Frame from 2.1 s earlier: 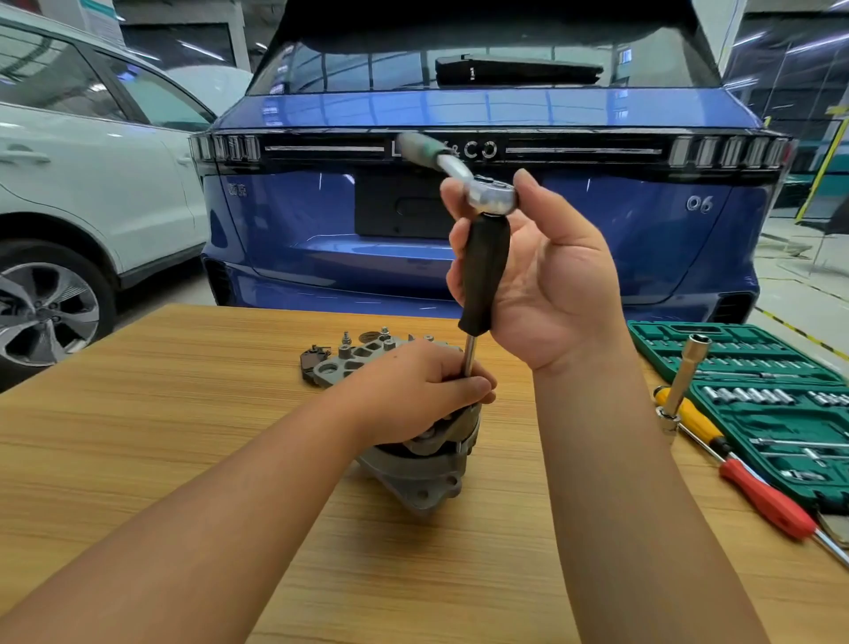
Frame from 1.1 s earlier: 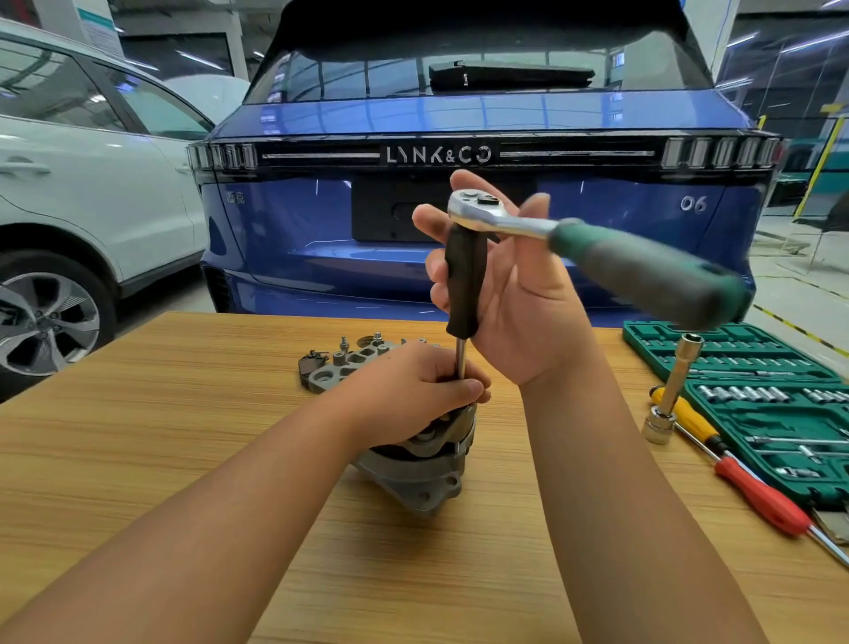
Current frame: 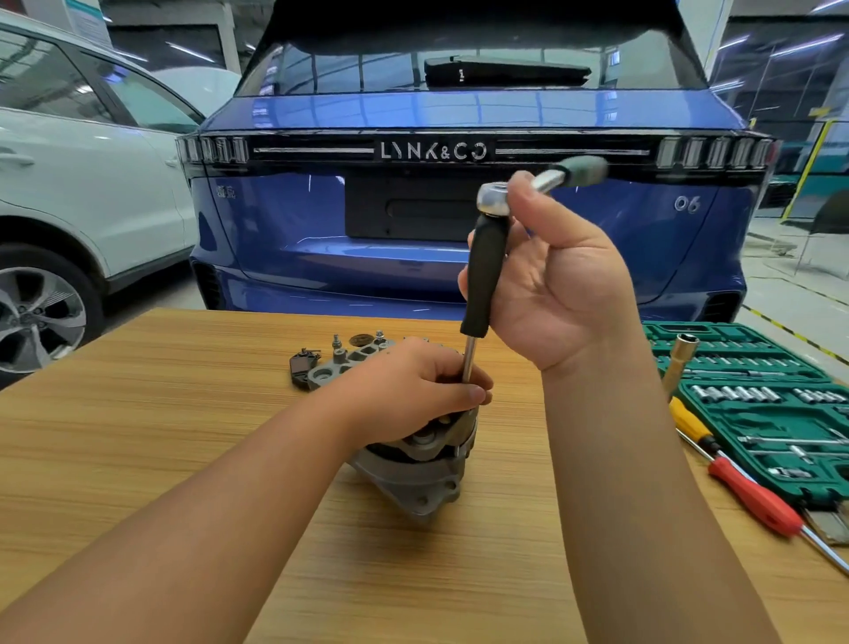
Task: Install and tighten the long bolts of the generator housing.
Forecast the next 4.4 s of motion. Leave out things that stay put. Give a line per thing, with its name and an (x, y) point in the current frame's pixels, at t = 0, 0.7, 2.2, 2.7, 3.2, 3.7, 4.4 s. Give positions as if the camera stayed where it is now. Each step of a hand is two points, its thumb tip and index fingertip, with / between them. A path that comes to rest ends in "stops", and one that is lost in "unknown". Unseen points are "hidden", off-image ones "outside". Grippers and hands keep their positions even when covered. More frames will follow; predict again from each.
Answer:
ratchet wrench with black socket driver extension: (491, 230) (470, 231) (479, 233) (496, 236) (499, 237) (507, 233) (491, 238)
left hand: (483, 388)/(497, 386) (480, 378)/(493, 390) (488, 388)/(501, 387) (491, 393)/(505, 390) (492, 396)/(509, 398) (500, 379)/(514, 384) (497, 385)/(510, 384)
right hand: (505, 191)/(506, 187) (516, 155)/(437, 183) (488, 223)/(455, 178) (494, 185)/(487, 189) (469, 189)/(476, 191) (522, 192)/(499, 185) (548, 172)/(468, 168)

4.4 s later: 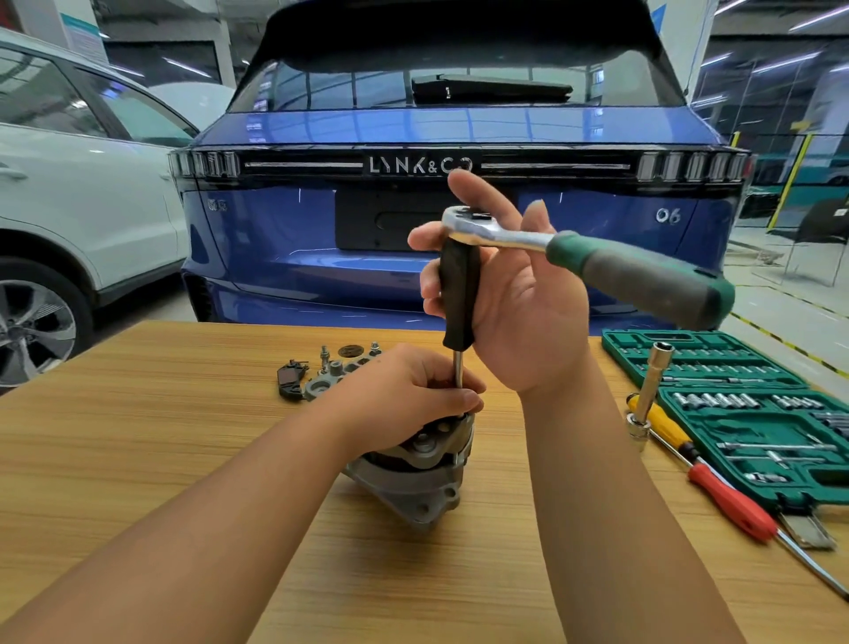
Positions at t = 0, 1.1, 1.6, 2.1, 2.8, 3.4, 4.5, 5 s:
ratchet wrench with black socket driver extension: (462, 252) (472, 246) (484, 266) (443, 251) (478, 251) (486, 253) (470, 254) (413, 238)
right hand: (511, 191)/(440, 186) (481, 201)/(437, 213) (448, 247)/(440, 231) (419, 221)/(399, 216) (464, 203)/(452, 211) (455, 241)/(437, 229) (469, 199)/(492, 204) (430, 227)/(404, 225)

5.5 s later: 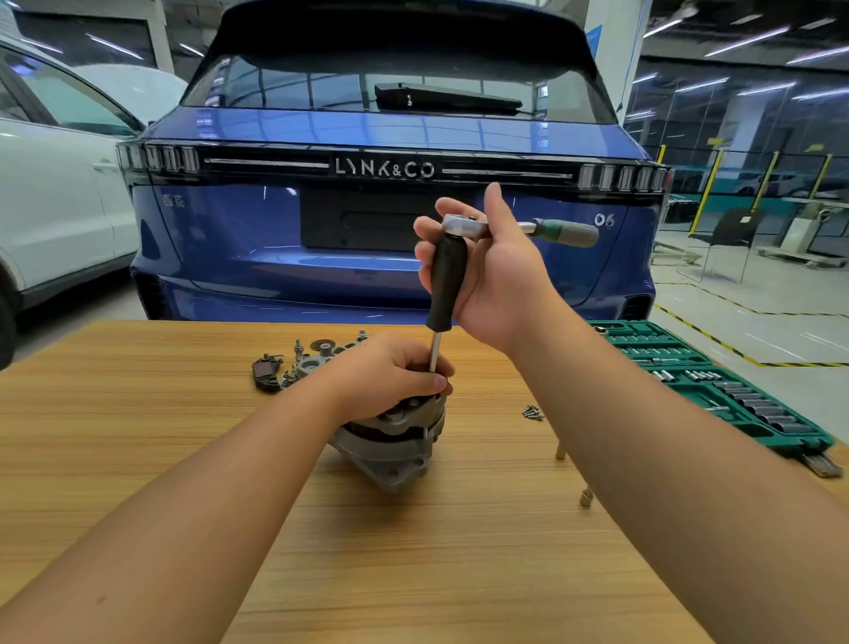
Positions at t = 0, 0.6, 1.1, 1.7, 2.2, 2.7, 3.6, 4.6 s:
ratchet wrench with black socket driver extension: (454, 248) (437, 246) (429, 249) (443, 246) stops
left hand: (444, 379)/(455, 375) (444, 376)/(461, 376) (446, 377)/(457, 369) (444, 375)/(457, 372) (458, 369)/(463, 377) (451, 369)/(464, 375) (450, 373)/(462, 383) (446, 378)/(458, 381)
right hand: (484, 192)/(436, 211) (456, 203)/(422, 214) (426, 219)/(427, 207) (453, 210)/(436, 206) (452, 209)/(443, 213) (405, 216)/(407, 228) (510, 208)/(425, 205) (447, 228)/(428, 222)

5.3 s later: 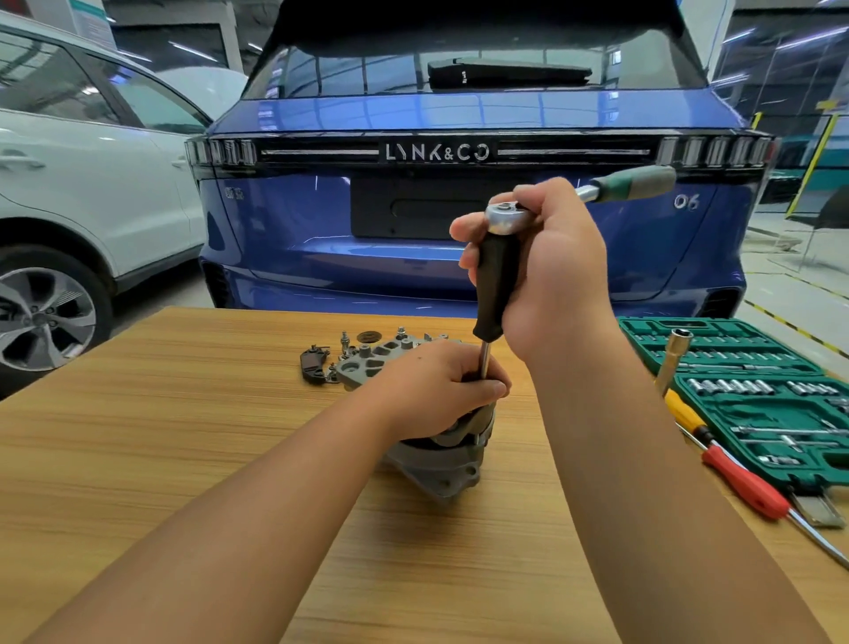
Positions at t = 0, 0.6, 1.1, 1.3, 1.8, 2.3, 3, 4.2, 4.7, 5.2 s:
ratchet wrench with black socket driver extension: (501, 246) (511, 240) (542, 207) (536, 217) (487, 208) (462, 216) (470, 228) (474, 221) (463, 222) (471, 216)
gray metal generator housing: (428, 422) (432, 422) (436, 415) (430, 412) (441, 413) (447, 414) stops
left hand: (503, 380)/(511, 390) (515, 373)/(521, 376) (492, 355)/(499, 344) (452, 321)/(468, 329) (405, 376)/(429, 365) (414, 377)/(434, 367) (416, 378)/(435, 366) (496, 340)/(501, 377) (486, 352)/(488, 385) (485, 367)/(491, 372)
right hand: (504, 199)/(488, 215) (508, 190)/(497, 206) (539, 152)/(532, 165) (534, 161)/(524, 175) (487, 152)/(480, 166) (460, 159)/(452, 173) (461, 170)/(454, 189) (454, 171)/(447, 200) (474, 199)/(453, 176) (438, 179)/(458, 173)

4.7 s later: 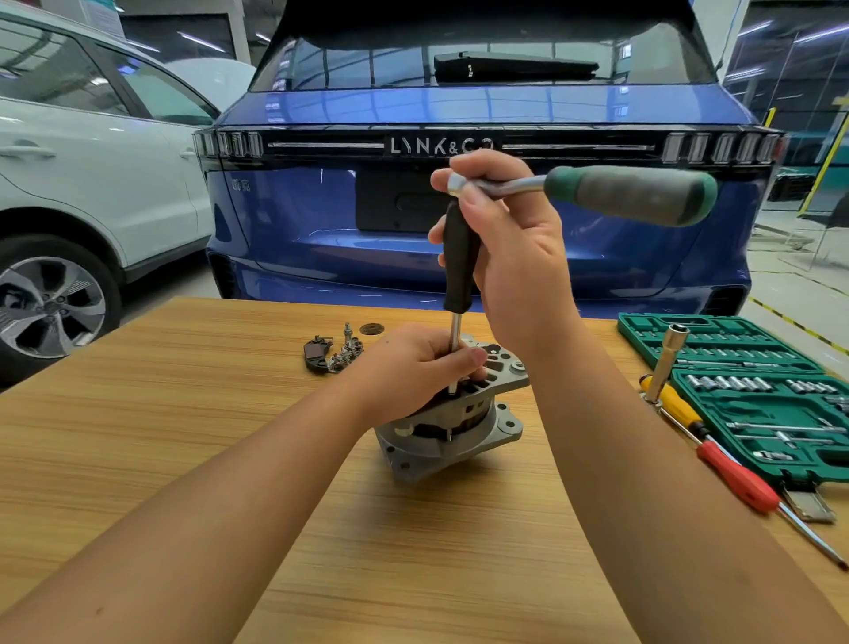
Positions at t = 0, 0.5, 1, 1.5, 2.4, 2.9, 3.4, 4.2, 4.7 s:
ratchet wrench with black socket driver extension: (460, 216) (469, 211) (469, 215) (471, 215) (478, 225) (488, 201) (490, 214) (475, 223) (518, 219)
left hand: (483, 344)/(484, 376) (482, 358)/(488, 364) (480, 358)/(490, 370) (479, 360)/(490, 374) stops
right hand: (471, 194)/(451, 171) (437, 174)/(456, 168) (484, 181)/(445, 191) (488, 200)/(464, 189) (493, 179)/(459, 193) (451, 192)/(484, 183) (509, 191)/(493, 178) (468, 195)/(469, 164) (532, 166)/(505, 178)

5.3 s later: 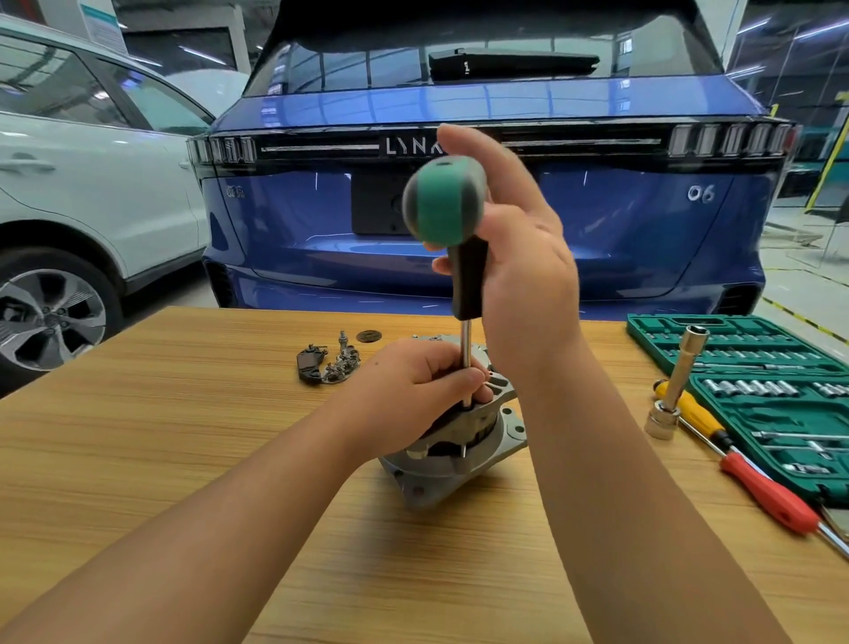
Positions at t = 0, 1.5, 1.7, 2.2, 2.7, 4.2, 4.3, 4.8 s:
ratchet wrench with black socket driver extension: (464, 226) (460, 224) (543, 202) (505, 213) (468, 218) (476, 214) (479, 219) (487, 215)
right hand: (470, 201)/(436, 143) (466, 169)/(461, 160) (486, 168)/(524, 155) (481, 191)/(509, 163) (454, 193)/(453, 145) (497, 174)/(458, 165) (486, 182)/(469, 167) (475, 177)/(479, 164)

